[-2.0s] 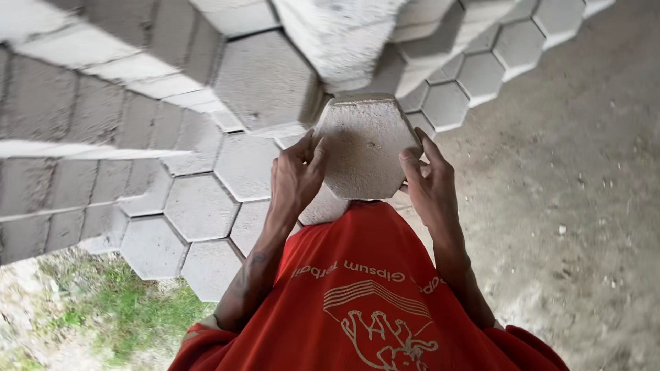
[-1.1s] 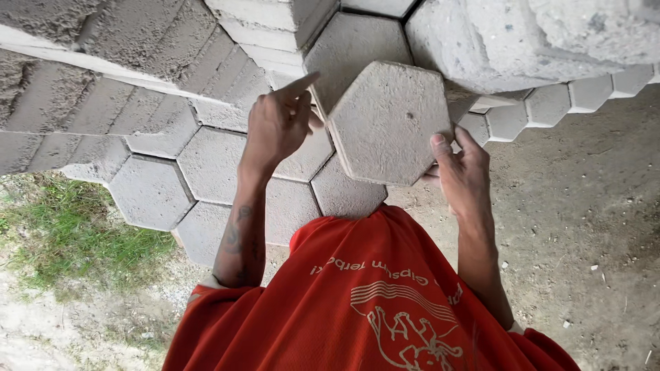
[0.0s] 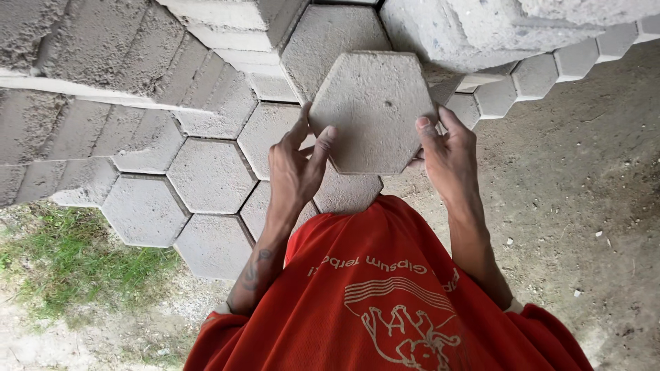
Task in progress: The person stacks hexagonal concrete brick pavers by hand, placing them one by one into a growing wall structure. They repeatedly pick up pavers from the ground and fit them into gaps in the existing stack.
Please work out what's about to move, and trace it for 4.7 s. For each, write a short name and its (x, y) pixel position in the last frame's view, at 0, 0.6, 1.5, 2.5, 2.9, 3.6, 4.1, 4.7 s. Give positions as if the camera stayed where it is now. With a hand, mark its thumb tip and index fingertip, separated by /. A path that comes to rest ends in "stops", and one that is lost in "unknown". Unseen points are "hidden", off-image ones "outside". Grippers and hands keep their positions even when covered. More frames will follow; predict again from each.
gray hexagonal concrete paver: (373, 112) (336, 92) (347, 61) (340, 57) (321, 30) stops
left hand: (335, 127)/(310, 102) (299, 107)/(281, 79) (320, 111)/(291, 83) (327, 113)/(318, 90) (377, 193)/(374, 174) (405, 206)/(402, 203) (385, 205)/(384, 205) (385, 199)/(383, 197)
right hand: (424, 122)/(426, 113) (382, 89)/(377, 42) (387, 103)/(391, 88) (390, 108)/(387, 124) (447, 198)/(446, 183) (420, 141)/(420, 138) (405, 172)/(431, 133) (403, 143)/(415, 127)

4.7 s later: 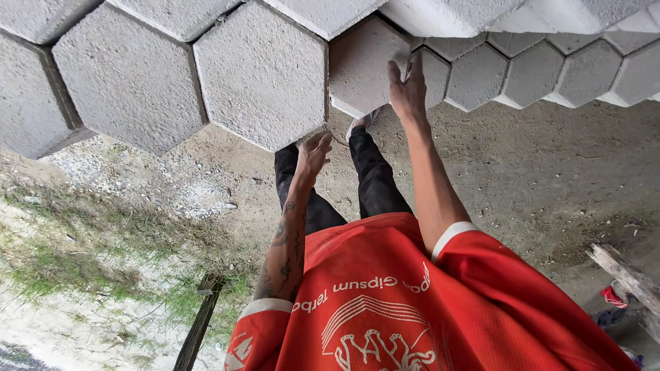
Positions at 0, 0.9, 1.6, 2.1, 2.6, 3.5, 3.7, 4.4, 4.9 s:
gray hexagonal concrete paver: (366, 65) (369, 86) (396, 143) (403, 261) hidden hidden hidden hidden hidden
left hand: (329, 134)/(331, 131) (349, 116)/(340, 113) (376, 148)/(350, 136) (341, 289)/(272, 191) unknown
right hand: (391, 61)/(420, 48) (389, 67)/(401, 35) (422, 135)/(434, 114) (508, 323)/(530, 221) unknown

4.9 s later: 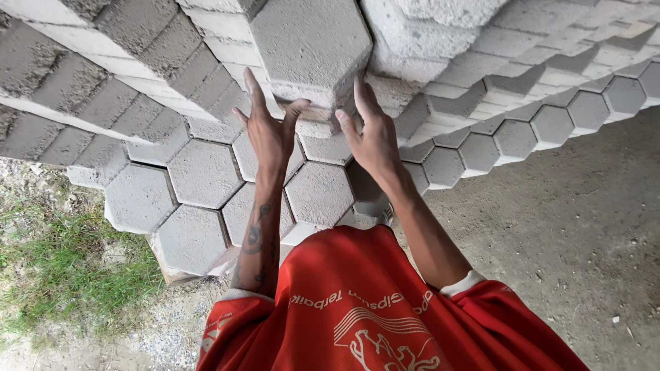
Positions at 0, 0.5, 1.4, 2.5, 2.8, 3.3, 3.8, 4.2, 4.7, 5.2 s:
gray hexagonal concrete paver: (363, 183) (363, 183) (371, 181) (425, 222) (406, 181) (344, 84) (335, 61) (325, 18) outside (319, 58)
left hand: (310, 103)/(245, 74) (386, 208)/(378, 195) (366, 197)/(358, 204) (412, 226)/(388, 223) (382, 189)/(345, 170) (302, 70)/(279, 69) (315, 131)/(273, 92) (307, 92)/(263, 49) (294, 71)/(253, 29) (296, 84)/(257, 62)
right hand: (339, 113)/(356, 76) (406, 195)/(411, 190) (386, 184)/(393, 185) (453, 213)/(458, 203) (456, 187)/(464, 155) (390, 98)/(415, 60) (344, 132)/(389, 91) (336, 94)/(375, 50) (320, 77)/(365, 34) (365, 120)/(386, 80)

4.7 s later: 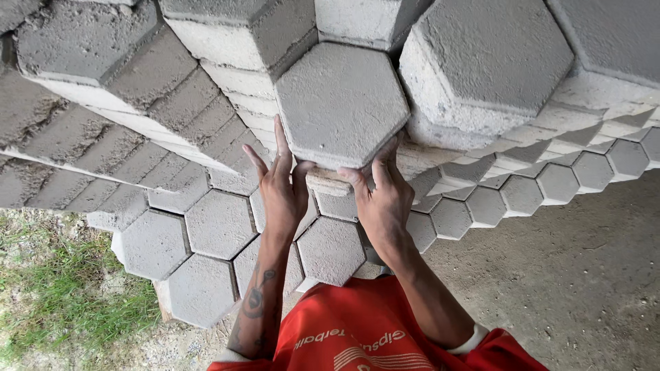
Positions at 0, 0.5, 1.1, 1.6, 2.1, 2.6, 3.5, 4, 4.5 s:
gray hexagonal concrete paver: (342, 101) (342, 153) stops
gray hexagonal concrete paver: (372, 230) (372, 230) (372, 230) (372, 230) (372, 230) (372, 230) (372, 229) (372, 235) (394, 251)
left hand: (317, 163)/(282, 126) (319, 176)/(282, 154) (398, 293)/(398, 290) (367, 274)/(370, 289) (360, 281)/(356, 288) (354, 300)/(346, 298) (374, 291)/(366, 288) (365, 257)/(356, 258) (388, 268)/(375, 273)
right hand: (342, 169)/(387, 135) (383, 211)/(406, 177) (412, 274)/(415, 268) (373, 228)/(365, 216) (378, 256)/(375, 259) (376, 266)/(377, 266) (386, 225)/(390, 223) (387, 232)/(392, 218) (403, 250)/(408, 244)

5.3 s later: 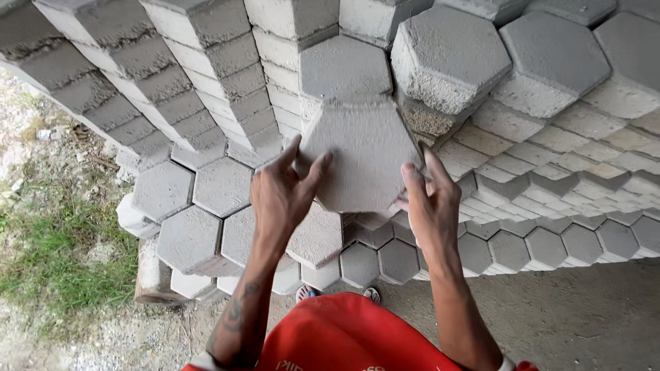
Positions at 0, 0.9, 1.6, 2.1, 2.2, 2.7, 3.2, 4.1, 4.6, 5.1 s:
gray hexagonal concrete paver: (359, 155) (351, 65) (350, 47) hidden hidden hidden hidden hidden hidden hidden
gray hexagonal concrete paver: (315, 235) (315, 235) (315, 235) (315, 235) (315, 235) (312, 232) (324, 248) (321, 239) (267, 183) (262, 173)
left hand: (329, 161)/(301, 145) (338, 110)/(295, 64) (325, 89)/(289, 40) unknown
right hand: (404, 169)/(420, 149) (352, 109)/(391, 78) (342, 93)/(382, 67) (365, 156)/(367, 141) (354, 194)/(363, 181) (328, 232)/(338, 234) (331, 263)/(339, 267) (328, 236)/(334, 249) (277, 170)/(297, 188) (265, 159)/(288, 172)

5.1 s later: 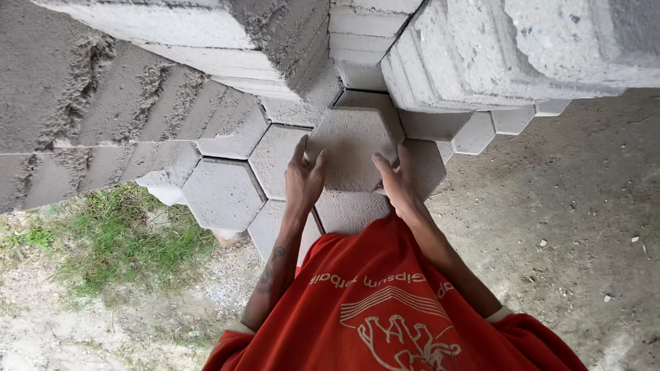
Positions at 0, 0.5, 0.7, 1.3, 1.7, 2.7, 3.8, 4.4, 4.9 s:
gray hexagonal concrete paver: (351, 149) (350, 116) (351, 113) (353, 102) (349, 94) (349, 94) (349, 94) hidden hidden
gray hexagonal concrete paver: (426, 168) (426, 168) (426, 168) (426, 168) (426, 168) (444, 205) (358, 130) (353, 102) (355, 118)
left hand: (328, 156)/(311, 141) (323, 132)/(304, 115) (323, 130)/(324, 133) (335, 126)/(321, 117) (425, 207)/(433, 195) (438, 191)/(422, 174) (337, 159)/(298, 126) (343, 161)/(300, 124) (348, 162)/(303, 132)
right hand: (374, 153)/(396, 145) (380, 135)/(393, 123) (386, 137)/(387, 130) (399, 125)/(392, 124) (456, 160)/(459, 160) (465, 223)/(461, 221) (388, 165)/(418, 136) (361, 160)/(400, 128) (365, 166)/(403, 133)

